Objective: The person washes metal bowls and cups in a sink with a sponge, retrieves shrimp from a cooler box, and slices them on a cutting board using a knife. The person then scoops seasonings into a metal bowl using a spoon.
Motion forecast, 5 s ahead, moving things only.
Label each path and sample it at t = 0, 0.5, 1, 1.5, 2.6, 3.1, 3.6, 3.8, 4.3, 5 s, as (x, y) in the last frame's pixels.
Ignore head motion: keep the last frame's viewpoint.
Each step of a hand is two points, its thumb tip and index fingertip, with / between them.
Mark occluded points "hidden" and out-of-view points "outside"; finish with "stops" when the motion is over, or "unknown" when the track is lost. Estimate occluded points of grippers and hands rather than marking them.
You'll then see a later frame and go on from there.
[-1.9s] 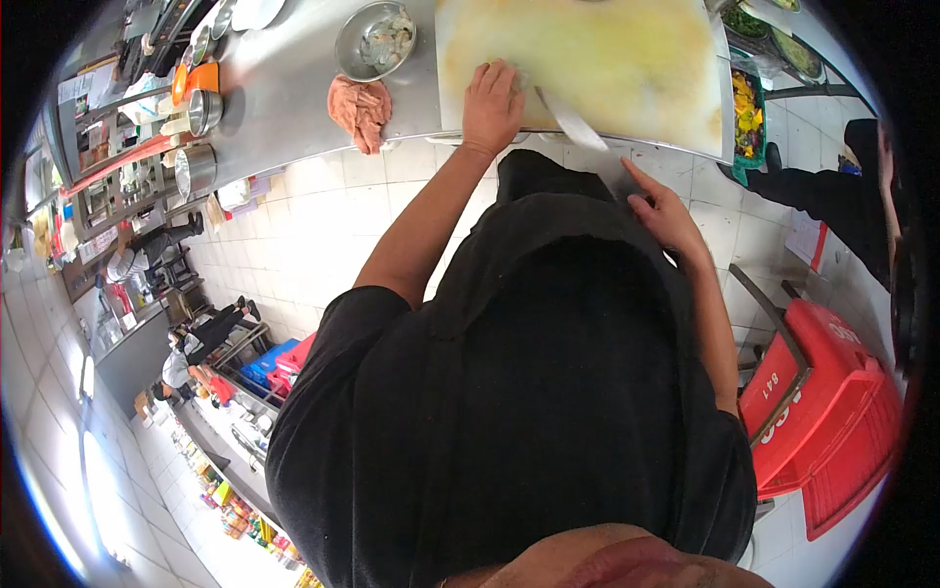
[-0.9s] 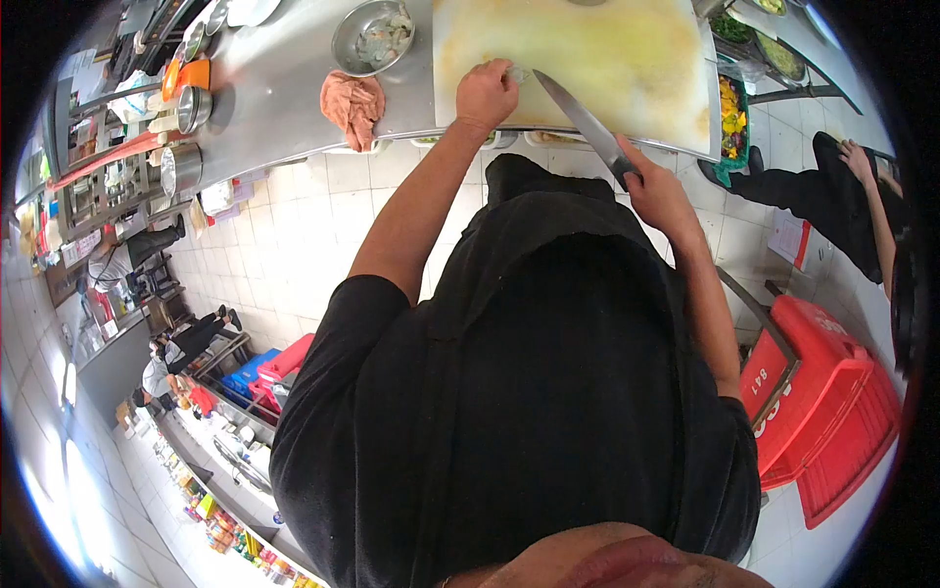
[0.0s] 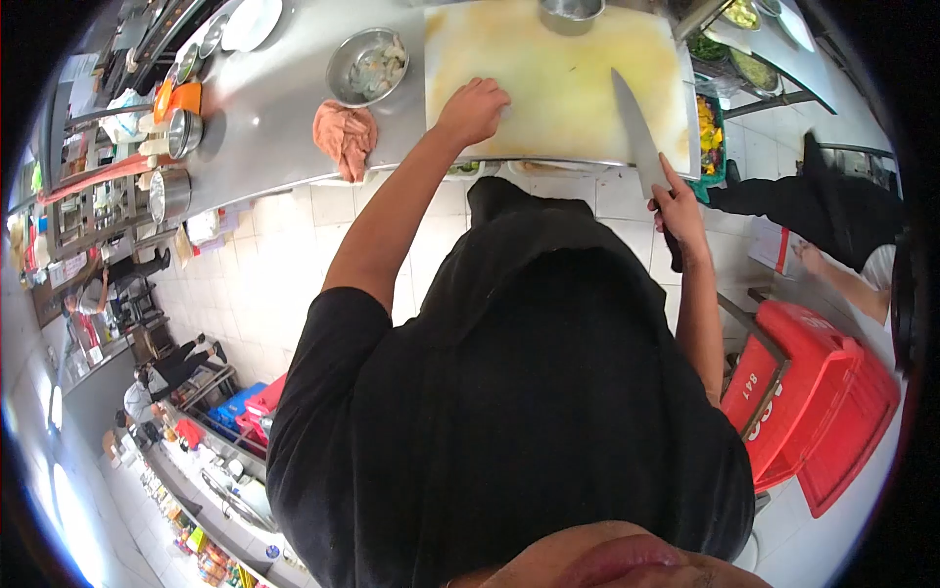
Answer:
large black-handled chef's knife: (648, 162) (589, 152) (507, 170) (388, 117) (587, 75) stops
crumpled salmon-pink cloth: (345, 137) (345, 137) (345, 137) (345, 137) (343, 132) (342, 131) (223, 155) (223, 155) (223, 155) (212, 163)
shallow steel mixing bowl: (213, 35) (213, 35) (213, 35) (213, 35) (213, 35) (213, 35) (213, 35) (213, 35) (170, 98) (181, 248)
left hand: (493, 110)/(503, 104) (494, 59)/(491, 54) outside (322, 267)/(328, 267) (336, 305)/(334, 302) (365, 354)/(368, 353) (241, 301)/(243, 300) (246, 305)/(249, 304) (200, 268)/(204, 265) (183, 261)/(182, 267)
right hand: (655, 189)/(661, 156) (607, 177)/(611, 144) (529, 186)/(515, 154) (426, 127)/(400, 119) (312, 166)/(298, 153) (294, 162)/(290, 142) (183, 141)/(185, 126) (199, 75)/(203, 54) (173, 120)/(174, 114) (198, 185)/(190, 174)

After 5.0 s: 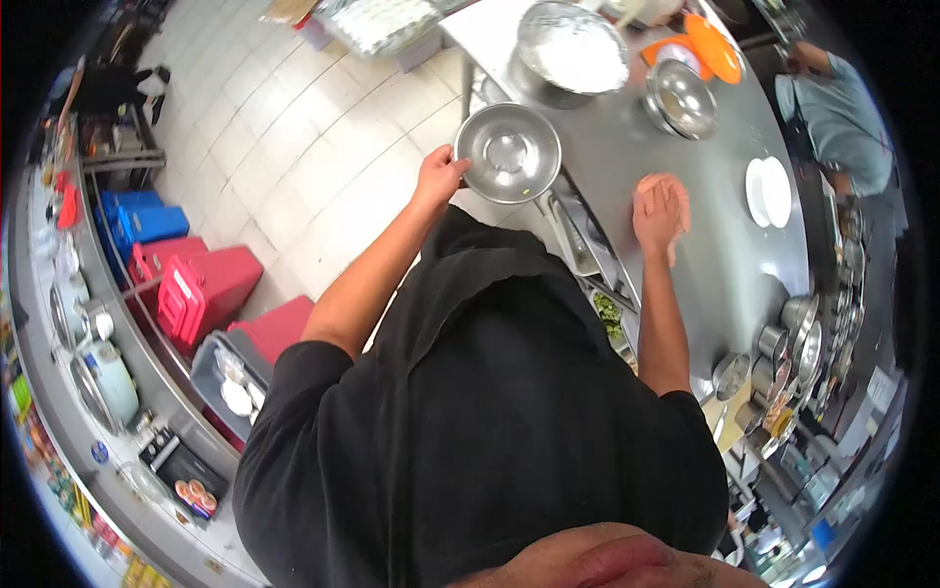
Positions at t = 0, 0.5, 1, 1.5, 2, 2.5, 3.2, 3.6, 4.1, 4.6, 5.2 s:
crumpled salmon-pink cloth: (664, 206) (409, 117) (376, 59) outside outside hidden hidden hidden hidden hidden hidden
shallow steel mixing bowl: (507, 153) (406, 123) (353, 53) outside outside outside outside outside outside outside outside
left hand: (471, 159)/(460, 165) (377, 147)/(368, 157) (318, 66)/(310, 77) (310, 18)/(301, 26) outside outside outside outside outside outside outside
right hand: (641, 194)/(661, 179) (378, 129)/(376, 102) (384, 59)/(377, 75) outside outside unknown

